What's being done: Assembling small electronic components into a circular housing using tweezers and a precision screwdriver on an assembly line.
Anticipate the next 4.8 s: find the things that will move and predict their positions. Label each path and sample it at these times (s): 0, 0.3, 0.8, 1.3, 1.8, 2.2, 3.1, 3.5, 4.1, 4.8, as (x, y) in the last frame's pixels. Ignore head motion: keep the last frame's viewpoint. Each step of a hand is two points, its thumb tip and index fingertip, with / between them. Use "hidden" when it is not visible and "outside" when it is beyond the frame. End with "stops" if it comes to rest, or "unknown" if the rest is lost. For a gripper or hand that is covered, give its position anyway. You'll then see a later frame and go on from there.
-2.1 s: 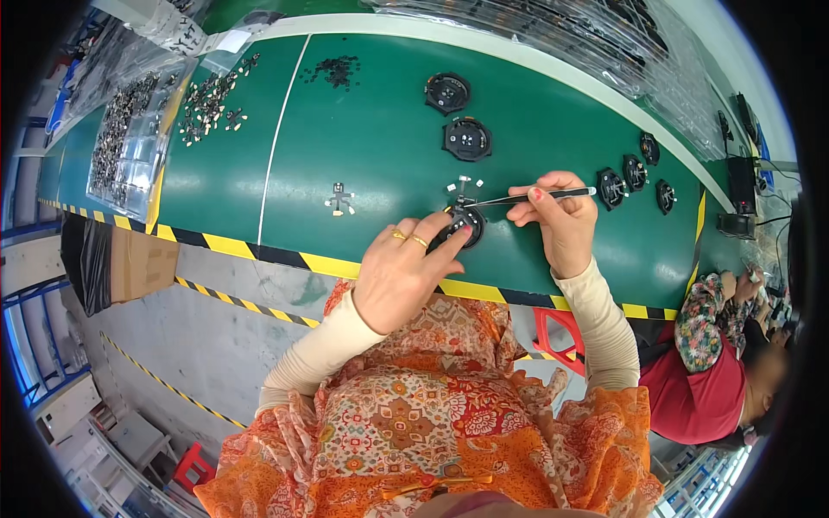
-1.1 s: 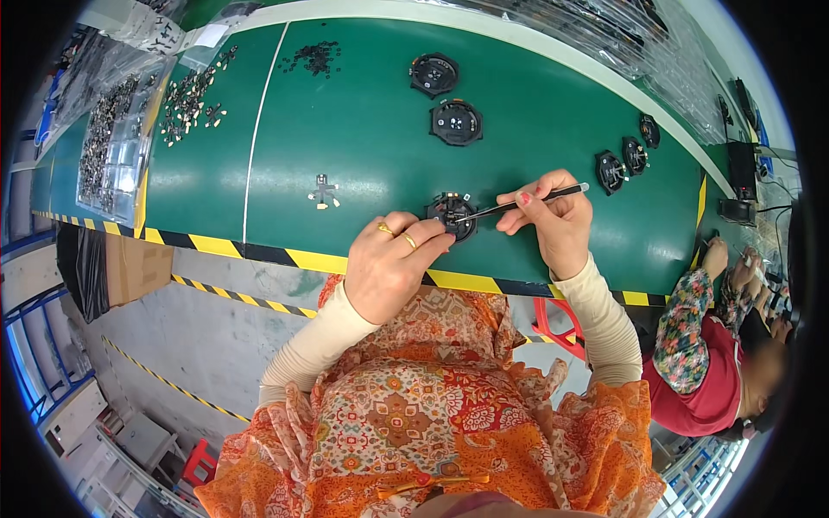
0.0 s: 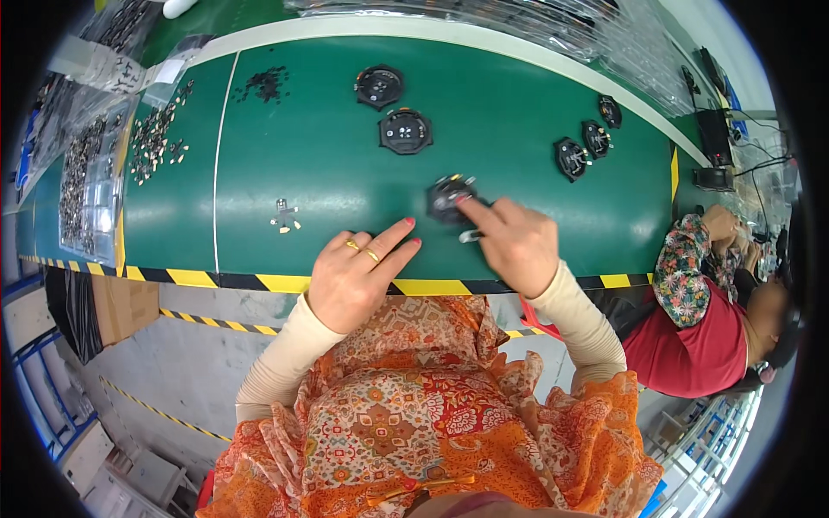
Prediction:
black tweezers: (477, 234) (614, 218) (461, 112) (390, 250) (337, 230) (427, 189) (463, 197) (461, 190) (459, 196) (452, 195)
round black housing: (452, 201) (545, 155) stops
round black housing: (405, 131) (405, 131) (396, 181) (358, 220) (368, 213) (372, 217) (385, 231) stops
round black housing: (380, 87) (380, 87) (344, 115) (324, 136) stops
small branched flex cable: (456, 188) (545, 145) stops
small branched flex cable: (284, 216) (284, 216) (284, 216) (301, 224) (299, 227) (347, 172) (385, 204) (383, 201) (382, 218) (382, 223)
left hand: (387, 261)/(410, 245) (392, 256)/(410, 236) (402, 238)/(404, 195) (322, 260)/(316, 233) (320, 262)/(314, 237) (334, 254)/(353, 222) (370, 270)/(378, 250) (364, 275)/(379, 250) stops
right hand: (490, 233)/(463, 205) (559, 180)/(549, 152) (375, 120)/(353, 99) (385, 286)/(366, 256) (390, 263)/(355, 253) (434, 204)/(417, 196) (459, 190)/(457, 180) (458, 181)/(456, 172) (453, 188)/(459, 179) (449, 185)/(459, 174)

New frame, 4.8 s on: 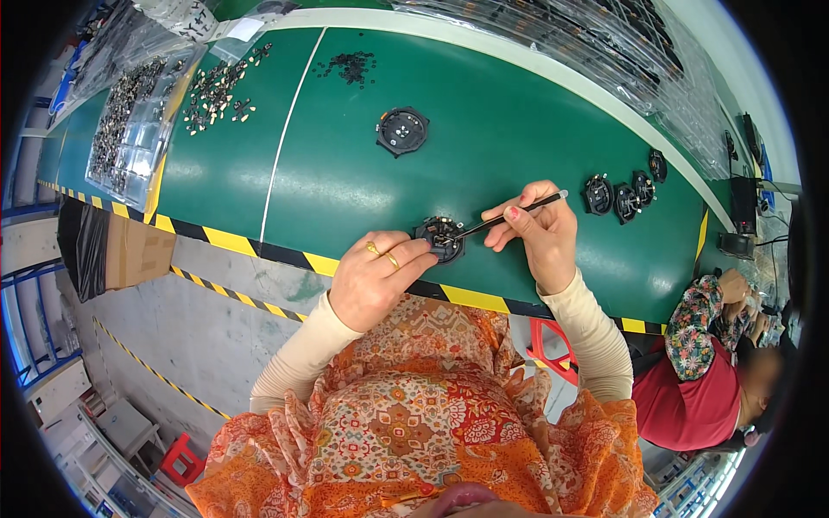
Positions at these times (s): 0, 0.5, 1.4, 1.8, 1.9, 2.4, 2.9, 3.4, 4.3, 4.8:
black tweezers: (510, 216) (522, 225) (558, 208) (607, 192) (572, 187) (475, 161) (455, 228) (506, 152) (519, 214) (514, 212)
round black housing: (439, 240) (440, 246) (560, 176) (624, 178) stops
round black housing: (402, 131) (402, 131) (402, 131) (402, 131) (405, 127) (449, 135) (448, 129) (451, 133) (445, 221) (446, 223)
small branched flex cable: (443, 229) (445, 235) (570, 172) (632, 175) hidden hidden hidden hidden hidden hidden
small branched flex cable: hidden hidden hidden hidden hidden hidden (403, 208) (467, 123) (448, 206) (448, 212)
left hand: (409, 272)/(429, 257) (412, 285)/(435, 264) (396, 272)/(422, 259) (398, 227)/(421, 197) (404, 192)/(413, 150) (268, 130)/(259, 107) (398, 248)/(399, 221) (428, 188)/(431, 155) (416, 256)/(438, 239) (416, 256)/(438, 239)
right hand: (510, 206)/(520, 198) (524, 210)/(523, 197) (559, 210)/(557, 182) (609, 197)/(614, 167) (579, 189)/(578, 156) (462, 160)/(458, 134) (468, 287)/(465, 246) (525, 189)/(516, 179) (524, 208)/(527, 196) (522, 204)/(534, 201)

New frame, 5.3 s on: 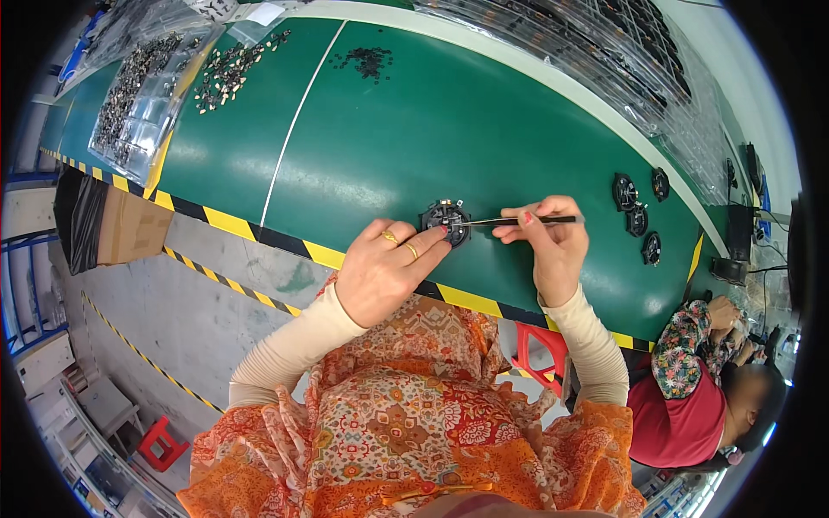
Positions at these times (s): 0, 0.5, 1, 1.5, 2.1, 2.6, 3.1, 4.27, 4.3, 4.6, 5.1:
black tweezers: (518, 221) (465, 266) (463, 261) (476, 240) (502, 254) (496, 232) (545, 260) (514, 250) stops
right hand: (527, 212)/(536, 207) (466, 262)/(449, 229) (470, 256)/(454, 227) (471, 242)/(454, 217) (482, 222)/(453, 221) (482, 236)/(460, 232) (567, 230)/(523, 238) (516, 242)/(504, 228) stops

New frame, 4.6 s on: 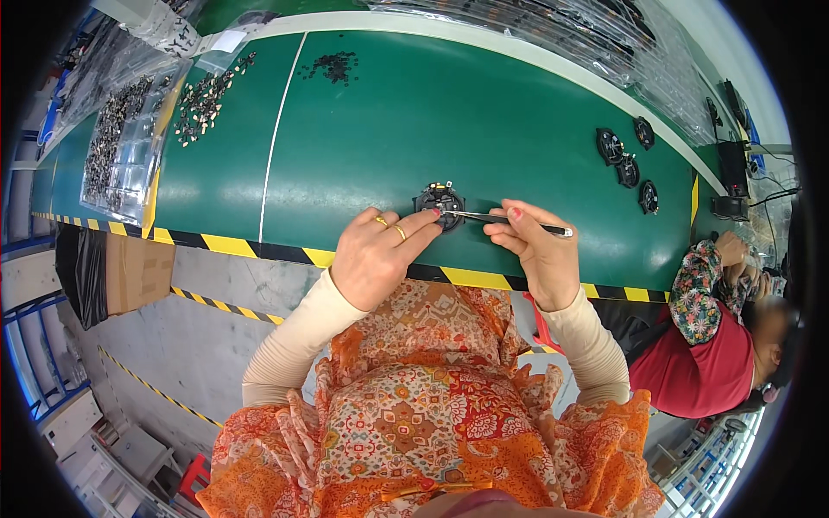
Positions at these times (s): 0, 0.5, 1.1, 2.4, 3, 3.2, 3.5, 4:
black tweezers: (510, 221) (507, 224) (515, 228) (498, 242) (503, 233) (501, 246) (486, 238) (495, 236)
left hand: (406, 243)/(429, 226) (405, 245)/(430, 228) (411, 246)/(433, 232) (409, 243)/(431, 230) (409, 244)/(430, 232) (409, 241)/(429, 228) (422, 239)/(427, 226) (441, 242)/(429, 186)
right hand: (517, 209)/(500, 202) (516, 212)/(501, 203) (510, 222)/(496, 201) (503, 244)/(488, 230) (498, 238)/(488, 219) (497, 251)/(483, 240) stops

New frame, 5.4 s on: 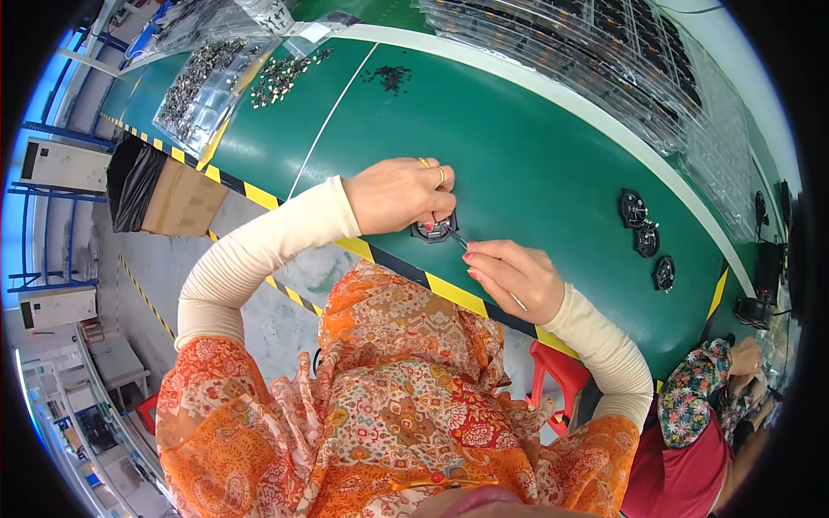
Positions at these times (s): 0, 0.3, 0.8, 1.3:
black tweezers: (490, 269) (487, 272) (486, 250) (488, 248)
small branched flex cable: (434, 220) (428, 200) (379, 202) (377, 203)
left hand: (428, 222)/(434, 215) (414, 220)/(413, 213) (378, 229)/(376, 206) (382, 230)/(382, 210)
right hand: (477, 272)/(471, 258) (474, 276)/(469, 262) (482, 261)/(475, 249) (485, 251)/(468, 237)

